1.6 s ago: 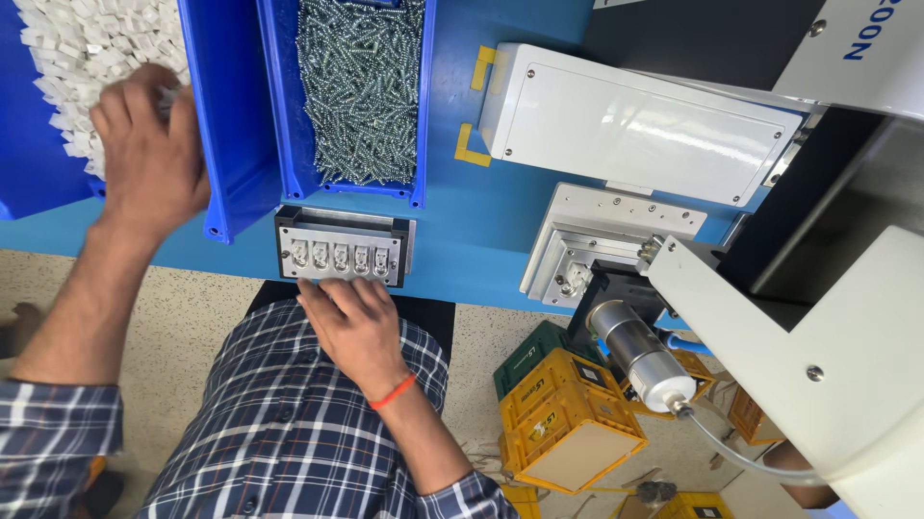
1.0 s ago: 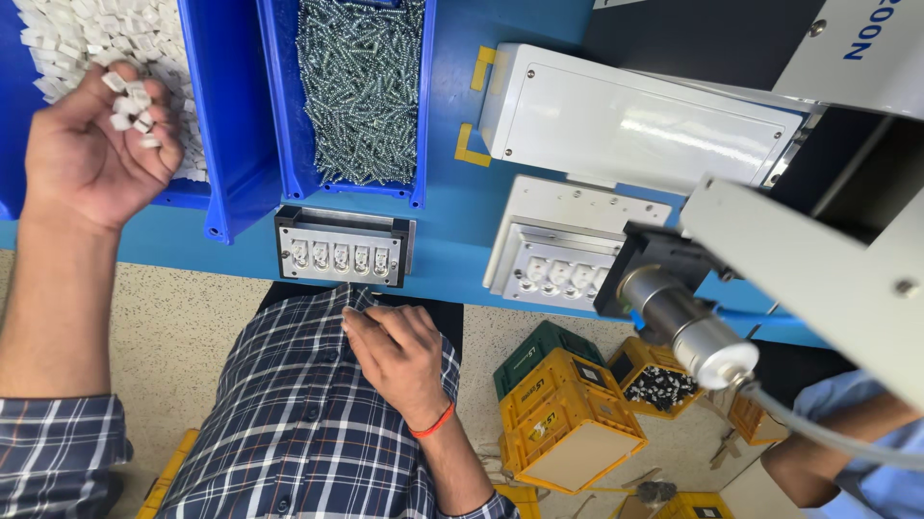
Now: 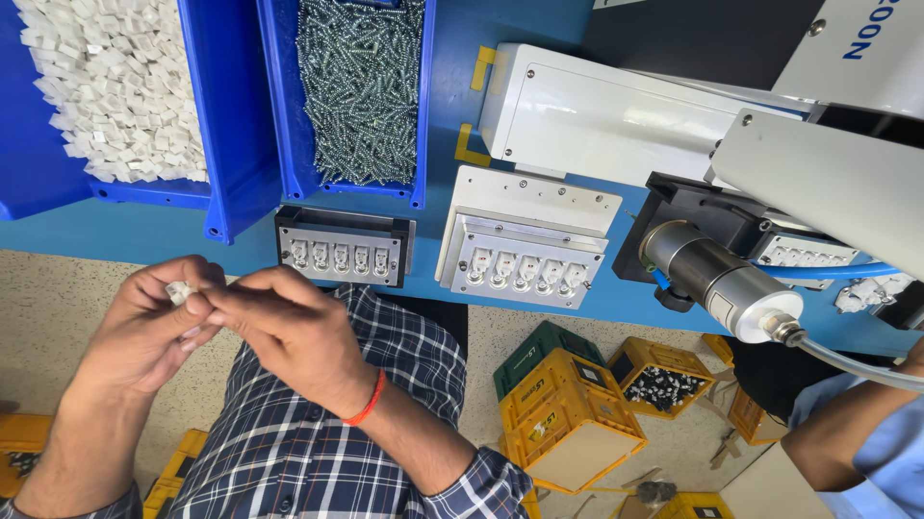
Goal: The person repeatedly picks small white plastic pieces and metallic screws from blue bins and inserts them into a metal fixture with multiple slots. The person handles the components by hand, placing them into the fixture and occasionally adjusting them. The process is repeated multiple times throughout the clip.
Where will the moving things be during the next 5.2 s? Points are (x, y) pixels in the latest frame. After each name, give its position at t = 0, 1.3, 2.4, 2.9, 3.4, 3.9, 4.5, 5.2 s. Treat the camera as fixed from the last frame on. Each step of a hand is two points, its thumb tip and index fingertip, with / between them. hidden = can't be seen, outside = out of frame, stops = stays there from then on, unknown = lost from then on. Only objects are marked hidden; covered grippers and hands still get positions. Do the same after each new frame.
handful of small white plastic pieces: (180, 294) (224, 301) hidden (258, 290) (271, 297) (263, 292) (254, 286) (274, 287)
left hand: (201, 300)/(205, 308) (209, 280)/(233, 291) (283, 273)/(306, 295) (253, 279)/(271, 295) (275, 302)/(293, 312) (291, 286)/(307, 293) (260, 283)/(276, 278) (277, 287)/(293, 272)
right hand: (218, 325)/(211, 298) (380, 265)/(381, 253) (334, 281)/(337, 270) (361, 263)/(361, 254) (362, 253)/(359, 246) (321, 287)/(317, 277) (343, 260)/(341, 252) (299, 289)/(299, 280)

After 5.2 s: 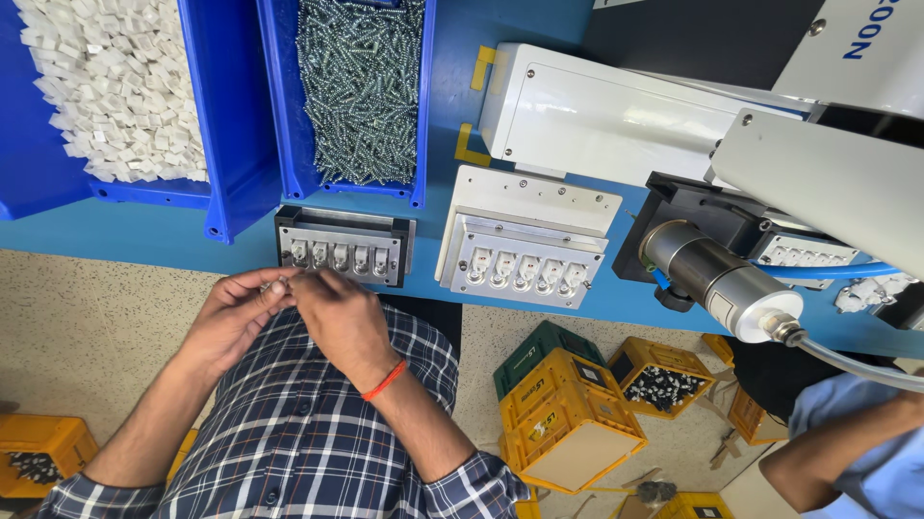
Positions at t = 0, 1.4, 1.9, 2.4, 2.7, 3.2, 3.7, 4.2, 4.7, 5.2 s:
handful of small white plastic pieces: (273, 287) (240, 291) (168, 249) hidden hidden hidden hidden hidden hidden hidden
bunch of white plastic switch housings: (339, 257) (339, 257) hidden hidden hidden (294, 258) (345, 264) (267, 283) (71, 239) hidden
left hand: (276, 287)/(292, 272) (258, 298)/(253, 290) (162, 250)/(175, 234) (122, 228)/(99, 211) (247, 274)/(247, 262) (291, 273)/(281, 248) (335, 275)/(335, 253) (241, 253)/(277, 260) (89, 243)/(97, 229) (211, 267)/(210, 249)
right hand: (298, 289)/(298, 281) (266, 300)/(258, 286) (300, 262)/(296, 254) (299, 252)/(293, 249) (300, 248)/(293, 249) (311, 270)/(313, 252) (359, 278)/(363, 259) (357, 289)/(361, 262) (491, 210)/(495, 191) (346, 250)/(345, 218)

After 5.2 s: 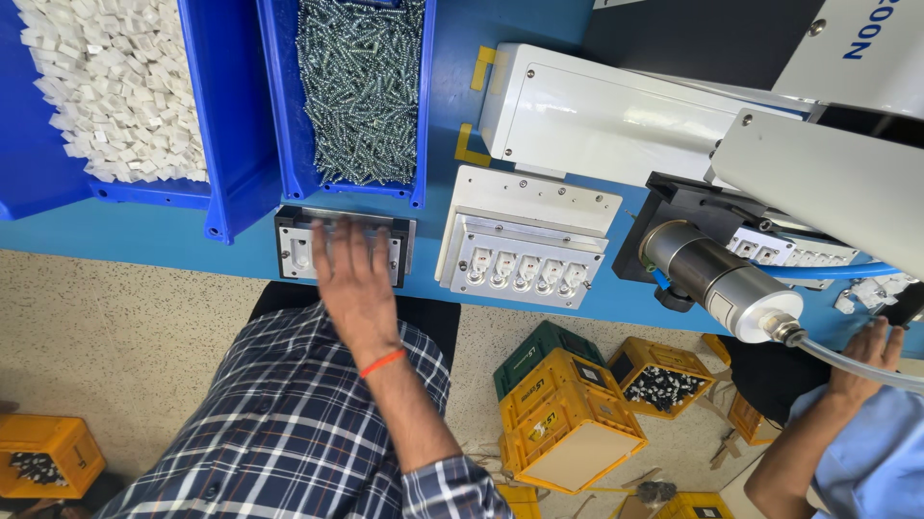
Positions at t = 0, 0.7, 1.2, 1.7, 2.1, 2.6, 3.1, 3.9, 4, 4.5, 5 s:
five-slot metal fixture plate: (339, 255) (631, 312) hidden hidden hidden hidden hidden hidden hidden hidden hidden
five-slot metal fixture plate: (527, 272) (527, 272) (524, 333) (341, 265) (344, 257) stops
five-slot metal fixture plate: (787, 252) (787, 252) (787, 252) (683, 300) (548, 294) (536, 275) (549, 270) stops
left hand: (212, 264)/(210, 246) (513, 327)/(521, 269) (499, 346)/(528, 301) (345, 299)/(356, 238) (353, 285)/(361, 230) (445, 323)/(474, 324) (434, 329)/(452, 302) (399, 146)/(403, 104) (390, 137)/(403, 104) (360, 121)/(362, 97) (322, 102)/(346, 117)
right hand: (347, 248)/(346, 216) (622, 335)/(644, 304) (712, 316)/(732, 296) (686, 307)/(714, 276) (531, 314)/(552, 258) (507, 312)/(510, 235) (722, 214)/(746, 194) (627, 298)/(638, 286) (588, 325)/(602, 307) (508, 367)/(517, 355) (484, 346)/(487, 334)

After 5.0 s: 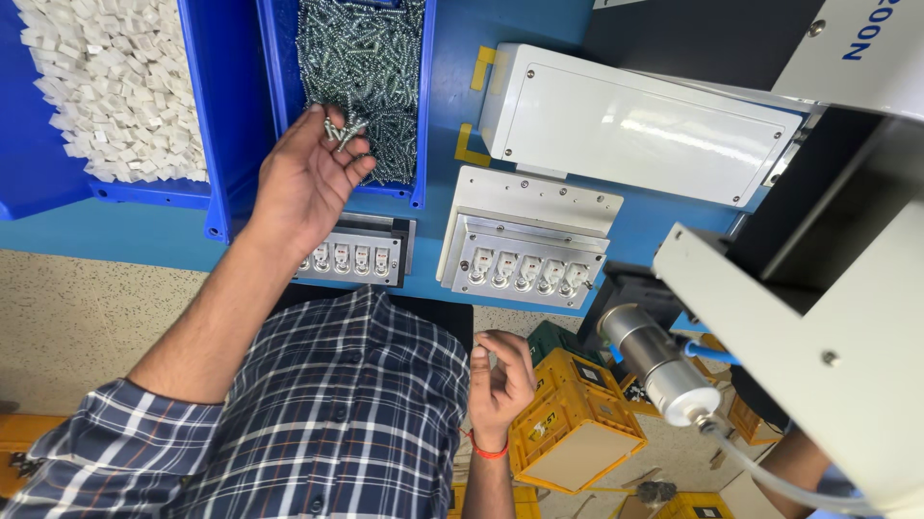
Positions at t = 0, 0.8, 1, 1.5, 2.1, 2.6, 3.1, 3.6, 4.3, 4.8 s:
handful of metal screws: (344, 131) (331, 121) (317, 176) (312, 328) (297, 318) (257, 302) (290, 319) (286, 316) (244, 292) (274, 291)
left hand: (314, 105)/(338, 119) (339, 119)/(351, 111) (334, 188)/(347, 179) (322, 331)/(329, 319) (305, 327)/(319, 308) (260, 307)/(282, 299) (297, 328)/(312, 311) (296, 322)/(309, 307) (255, 294)/(272, 282) (273, 294)/(294, 285)
right hand: (479, 348)/(482, 336) (467, 343)/(468, 332) (423, 335)/(434, 310) (346, 328)/(349, 322) (348, 334)/(350, 325) (383, 275)/(382, 264) (312, 338)/(313, 317) (313, 330)/(317, 317) (361, 277)/(360, 265) (297, 325)/(297, 317)

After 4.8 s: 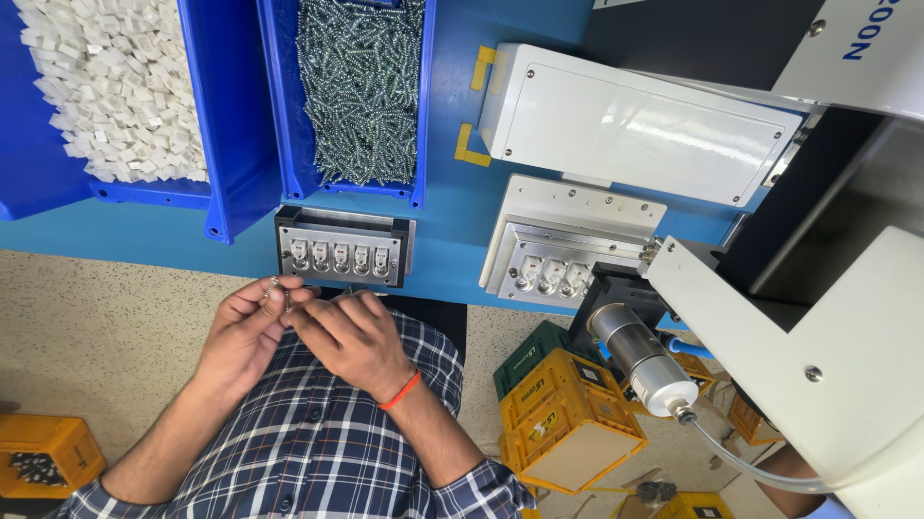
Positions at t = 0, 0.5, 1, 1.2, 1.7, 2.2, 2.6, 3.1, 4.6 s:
handful of metal screws: (276, 288) (286, 288) (244, 290) (245, 297) (262, 312) (270, 318) (259, 306) (265, 299) hidden
left hand: (275, 291)/(296, 282) (284, 294)/(306, 284) (257, 295)/(267, 274) (256, 301)/(267, 281) (268, 320)/(271, 301) (277, 319)/(284, 302) (269, 312)/(273, 293) (267, 308)/(270, 293) (234, 285)/(258, 276)
right hand: (299, 323)/(299, 315) (301, 320)/(304, 315) (349, 277)/(346, 267) (345, 270)/(344, 260) (277, 324)/(266, 312) (280, 324)/(283, 309) (276, 312)/(283, 299) (279, 305)/(286, 292) (318, 272)/(317, 261)

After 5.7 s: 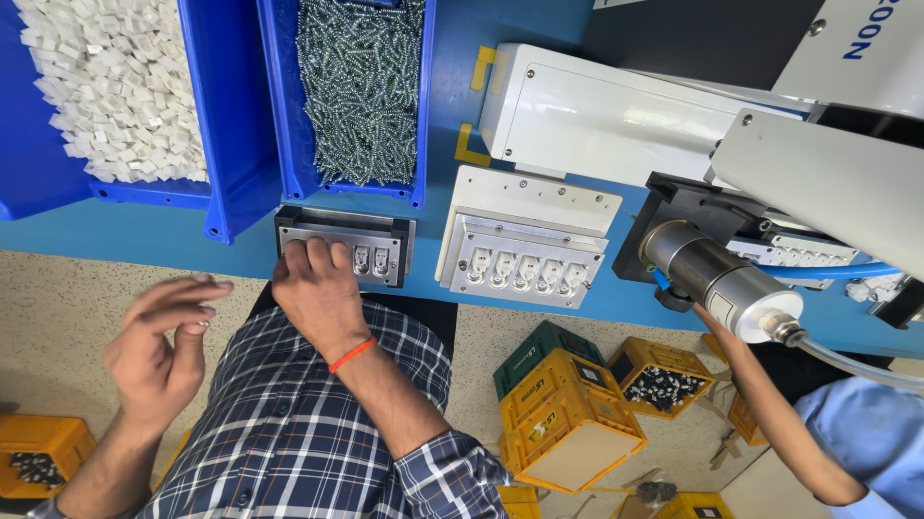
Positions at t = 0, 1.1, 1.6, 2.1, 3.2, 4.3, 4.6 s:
handful of small white plastic pieces: hidden (149, 82) (112, 106) (70, 124) (85, 101) (241, 301) (281, 299)
left hand: (205, 306)/(204, 307) (167, 94)/(154, 61) (79, 78)/(103, 67) (37, 119)/(60, 127) (39, 98)/(82, 106) (231, 299)/(258, 307) (278, 299)/(302, 307)
right hand: (295, 274)/(299, 273) (347, 319)/(352, 307) (342, 329)/(349, 314) (312, 352)/(324, 324) (342, 293)/(339, 282) (381, 264)/(384, 257) (380, 259)/(384, 253)

